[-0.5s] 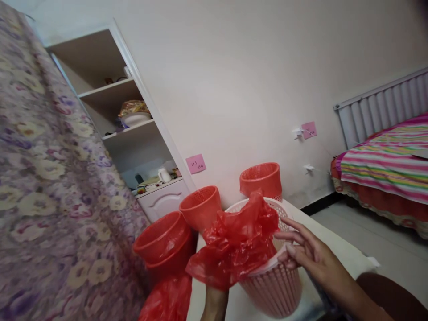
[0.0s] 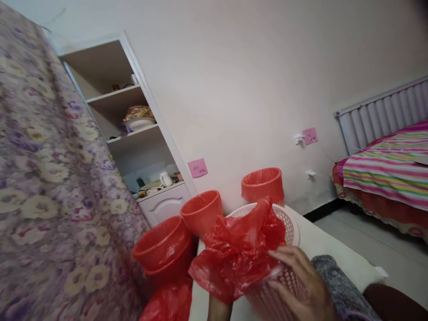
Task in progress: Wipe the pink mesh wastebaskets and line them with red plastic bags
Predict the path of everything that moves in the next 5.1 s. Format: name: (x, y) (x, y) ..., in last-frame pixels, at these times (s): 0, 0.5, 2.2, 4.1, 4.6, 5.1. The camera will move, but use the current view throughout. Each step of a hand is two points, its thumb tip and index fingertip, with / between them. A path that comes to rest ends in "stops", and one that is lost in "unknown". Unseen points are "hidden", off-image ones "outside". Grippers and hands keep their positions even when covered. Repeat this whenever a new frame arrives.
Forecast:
red plastic bag: (239, 250) (250, 259) (258, 254) (257, 242) (252, 240) (252, 240)
right hand: (275, 274)/(270, 251) (290, 252)/(271, 247) (317, 250)/(308, 246) (298, 217)/(289, 210) (283, 208)/(280, 204) (289, 213)/(284, 208)

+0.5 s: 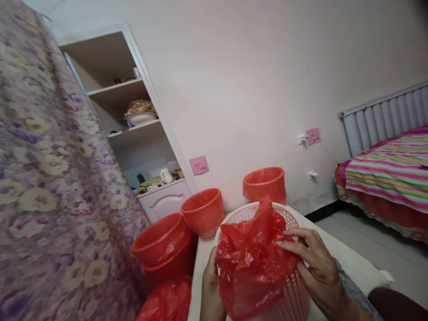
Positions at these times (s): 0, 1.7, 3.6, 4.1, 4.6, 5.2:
red plastic bag: (255, 259) (263, 254) (261, 242) (256, 239) (256, 239) (256, 232)
right hand: (298, 253)/(279, 247) (325, 252)/(315, 248) (304, 218)/(294, 209) (288, 207)/(285, 203) (293, 213)/(289, 207) (291, 206)/(285, 197)

